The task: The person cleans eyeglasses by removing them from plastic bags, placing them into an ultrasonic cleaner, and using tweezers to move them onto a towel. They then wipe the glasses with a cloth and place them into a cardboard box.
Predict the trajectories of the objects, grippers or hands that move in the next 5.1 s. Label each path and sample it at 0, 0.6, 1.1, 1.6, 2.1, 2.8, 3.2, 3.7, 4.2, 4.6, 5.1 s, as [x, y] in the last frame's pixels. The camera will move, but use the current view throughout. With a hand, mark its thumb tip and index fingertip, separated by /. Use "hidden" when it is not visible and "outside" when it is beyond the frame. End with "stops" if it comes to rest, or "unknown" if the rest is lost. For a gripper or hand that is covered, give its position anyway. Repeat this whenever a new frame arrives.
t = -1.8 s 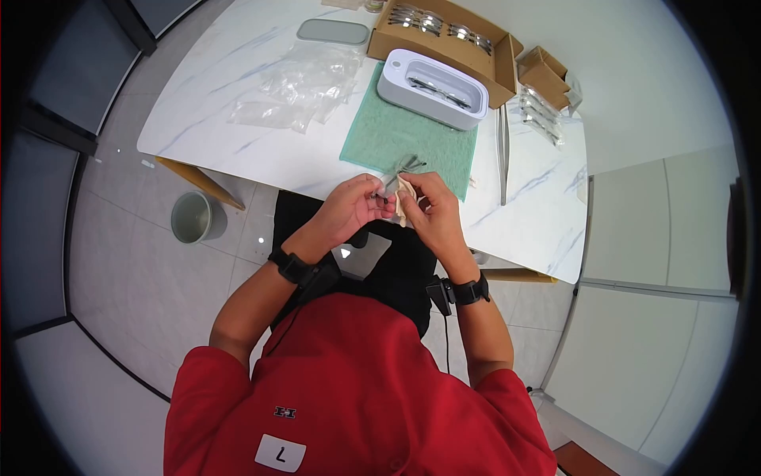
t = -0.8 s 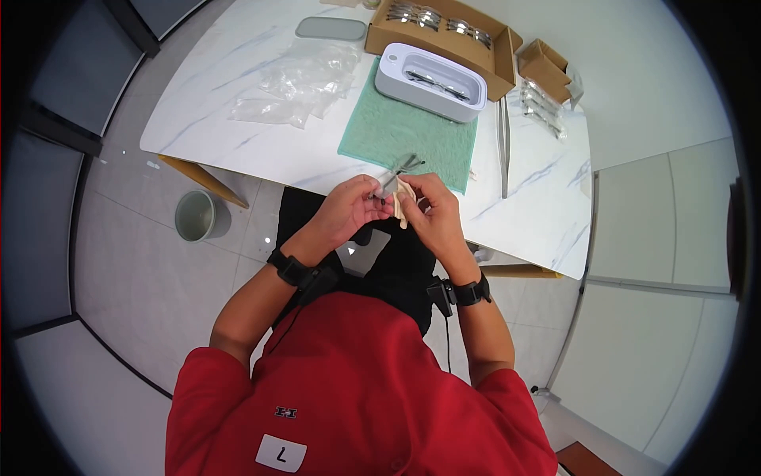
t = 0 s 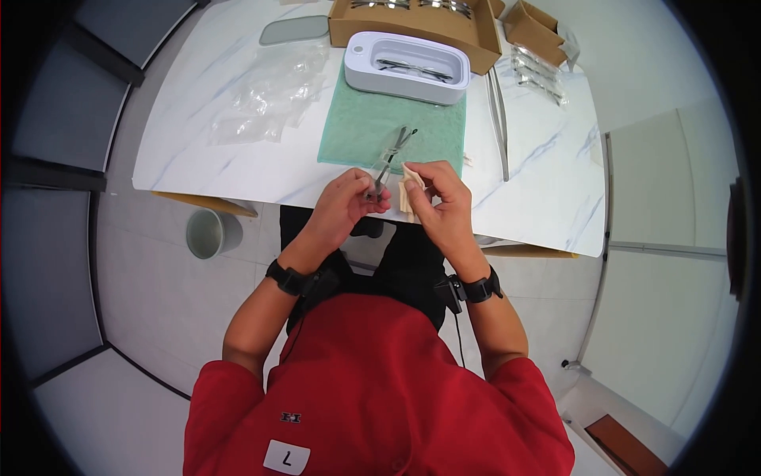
black-armed eyeglasses: [390, 161] [394, 164] [397, 165] [400, 166] [396, 167] [398, 166] [395, 161] [394, 163] [388, 155] [373, 155] [380, 165]
beige wiping cloth: [409, 190] [412, 188] [419, 193] [419, 192] [418, 193] [421, 187] [442, 175] [447, 152] [434, 149] stops
left hand: [363, 177]/[369, 189] [367, 179]/[372, 189] [370, 180]/[376, 188] [375, 179]/[376, 189] [369, 180]/[375, 189] [374, 184]/[381, 189] [372, 182]/[379, 187] [373, 183]/[380, 188] [381, 189]/[387, 191] [364, 184]/[374, 189] [351, 181]/[362, 192]
right hand: [410, 184]/[410, 167] [414, 182]/[416, 166] [421, 187]/[426, 171] [423, 188]/[426, 173] [424, 187]/[426, 172] [423, 180]/[426, 169] [444, 166]/[453, 159] [441, 162]/[453, 145] [443, 160]/[446, 144] stops

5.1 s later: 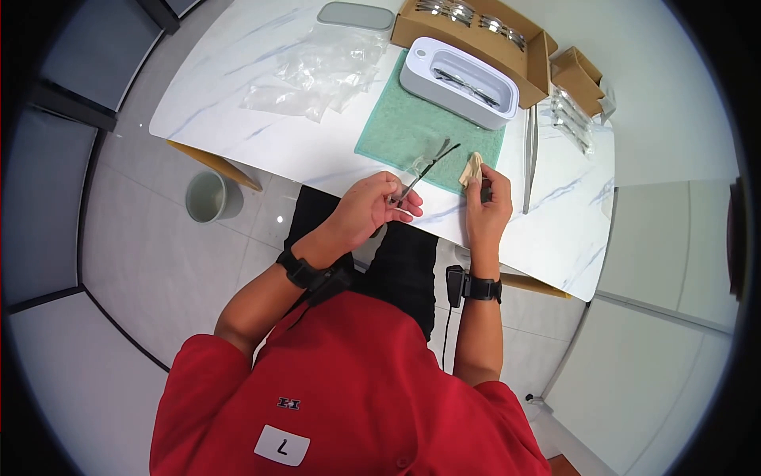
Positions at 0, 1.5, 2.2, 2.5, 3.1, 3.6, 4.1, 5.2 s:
black-armed eyeglasses: [422, 173] [387, 133] [432, 179] [424, 181] [437, 150] [427, 118] stops
left hand: [391, 181]/[399, 194] [376, 166]/[379, 167] [408, 205]/[412, 214] [392, 203]/[409, 210] [390, 203]/[406, 200] [351, 189]/[361, 185] [372, 188]/[377, 187] [353, 153]/[354, 149]
right hand: [474, 182]/[483, 167] [478, 181]/[487, 169] [443, 188]/[435, 170] [423, 191]/[407, 176] [436, 165]/[432, 156] [443, 125]/[445, 119] [524, 171]/[536, 152] [522, 164]/[540, 153]

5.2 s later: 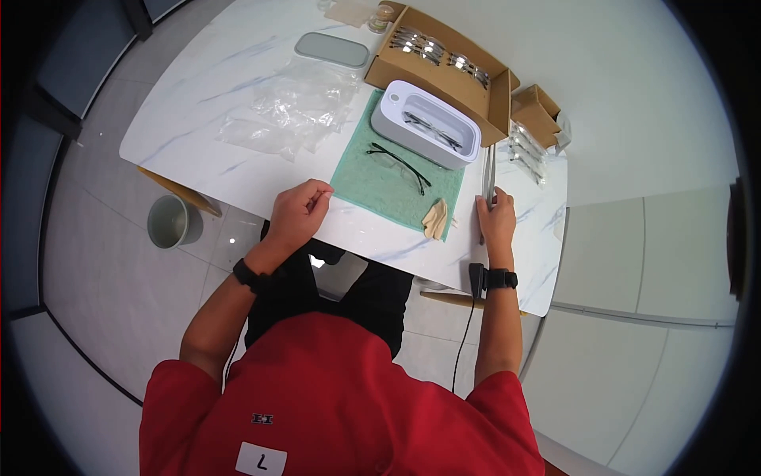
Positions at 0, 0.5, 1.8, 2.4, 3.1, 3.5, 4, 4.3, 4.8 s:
right hand: [480, 199]/[496, 188] [483, 200]/[493, 195] [493, 215]/[501, 210] [490, 215]/[498, 211] stops

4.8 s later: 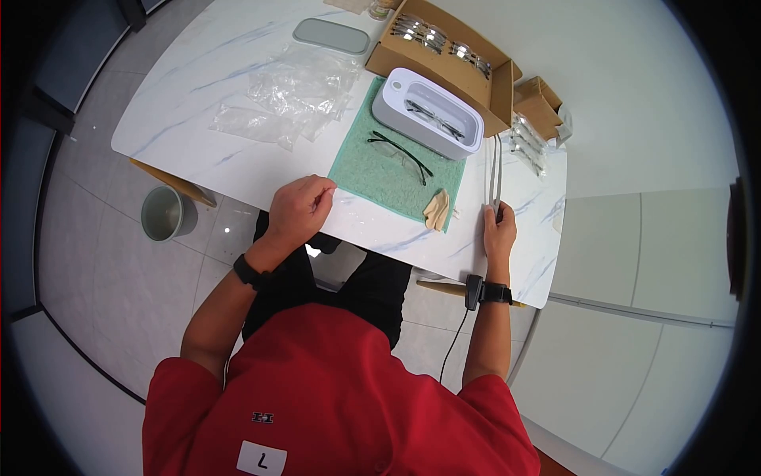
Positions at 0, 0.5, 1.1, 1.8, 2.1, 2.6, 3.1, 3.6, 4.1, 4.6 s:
left hand: [329, 190]/[330, 188] [330, 188]/[332, 188] [330, 189]/[332, 189] [331, 192]/[331, 192] [330, 192]/[330, 191] [329, 193]/[332, 190] [332, 191]/[333, 188] [329, 189]/[331, 185] [326, 163]/[332, 157] [320, 158]/[321, 152]
right hand: [488, 207]/[495, 205] [487, 207]/[495, 205] [487, 208]/[495, 204] [490, 208]/[496, 204] [489, 208]/[495, 203] [494, 208]/[497, 203] [484, 214]/[499, 206] [488, 219]/[499, 211] [496, 220]/[509, 214] [481, 223]/[493, 213]

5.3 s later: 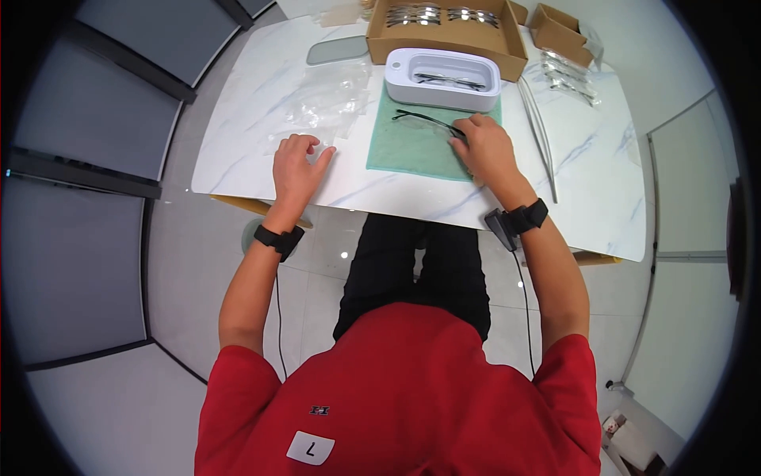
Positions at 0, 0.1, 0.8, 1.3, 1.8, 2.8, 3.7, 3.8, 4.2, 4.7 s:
left hand: [328, 149]/[316, 147] [334, 146]/[319, 145] [327, 154]/[318, 159] [330, 164]/[324, 169] stops
right hand: [455, 140]/[460, 132] [455, 139]/[460, 132] [451, 139]/[453, 129] [456, 144]/[458, 129] [454, 142]/[454, 130] [459, 135]/[455, 129] [450, 156]/[439, 138] [452, 151]/[444, 136] [455, 141]/[454, 131] [446, 102]/[442, 87]

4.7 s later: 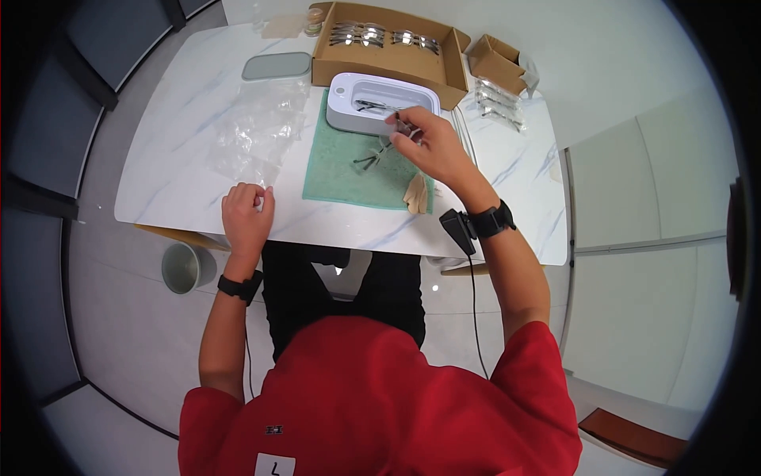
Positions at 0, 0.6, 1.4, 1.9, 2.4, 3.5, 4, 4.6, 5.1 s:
black-armed eyeglasses: [383, 146] [372, 153] [358, 161] [354, 160] [346, 153] [355, 155] [360, 154] [355, 159] [353, 177]
right hand: [396, 138]/[392, 121] [326, 144]/[327, 139] [382, 186]/[389, 177] [375, 189]/[377, 171] [380, 168]/[378, 161] [384, 159]/[384, 151] [381, 168]/[383, 161] [382, 172]/[386, 168] [377, 186]/[382, 187]

